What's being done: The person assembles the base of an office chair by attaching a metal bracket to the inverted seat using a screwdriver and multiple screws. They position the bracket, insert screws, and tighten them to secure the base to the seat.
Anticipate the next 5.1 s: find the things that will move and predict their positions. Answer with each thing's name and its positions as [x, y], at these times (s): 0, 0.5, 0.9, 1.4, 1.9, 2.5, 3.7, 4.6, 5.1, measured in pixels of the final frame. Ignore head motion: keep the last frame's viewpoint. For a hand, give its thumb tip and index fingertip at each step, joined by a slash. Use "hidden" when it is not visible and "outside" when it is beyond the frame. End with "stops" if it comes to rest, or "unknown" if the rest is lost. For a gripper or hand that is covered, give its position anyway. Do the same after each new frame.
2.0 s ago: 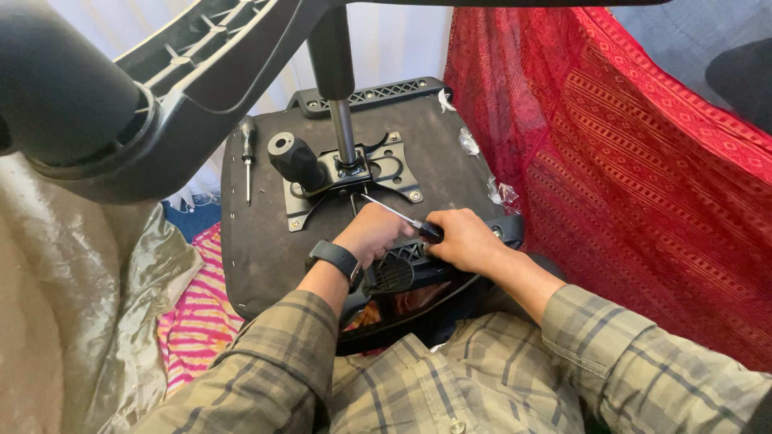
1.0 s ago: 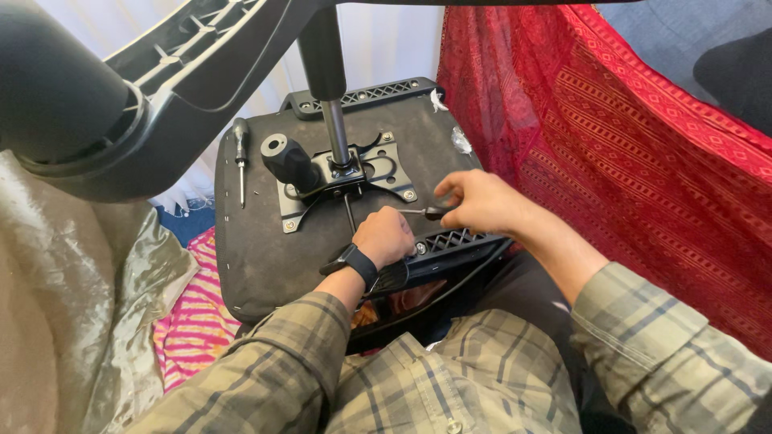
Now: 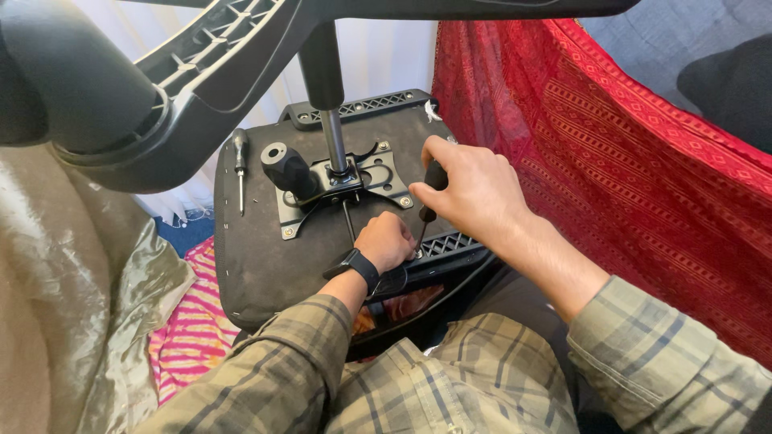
black-handled screwdriver: [431, 201] [428, 201] [418, 198] [400, 203] [402, 201] [415, 198] [482, 141] [561, 251] [567, 268]
right hand: [414, 188]/[433, 165] [408, 192]/[441, 171] [405, 191]/[412, 163] [392, 214]/[382, 187] [394, 210]/[387, 179] [415, 196]/[402, 172] [490, 112]/[511, 119] [449, 258]/[440, 232] [439, 266]/[434, 239]

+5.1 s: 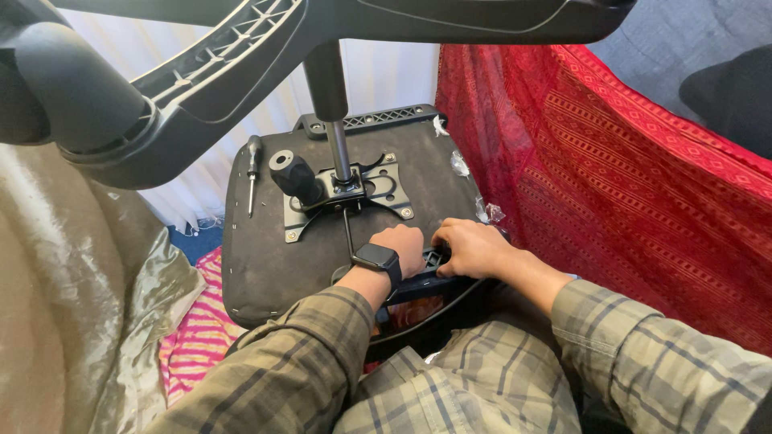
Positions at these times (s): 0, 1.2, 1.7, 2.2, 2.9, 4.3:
black-handled screwdriver: [569, 275] hidden hidden [404, 214] [384, 215] [388, 214]
left hand: [419, 262]/[412, 251] [386, 260]/[384, 256] [386, 261]/[388, 259] [380, 263]/[386, 259] [388, 268]/[386, 264] [358, 220]/[377, 236]
right hand: [443, 272]/[438, 246] [418, 283]/[421, 257] [418, 284]/[418, 259] [401, 226]/[395, 212] [376, 215]/[364, 184] [369, 186]/[375, 171]

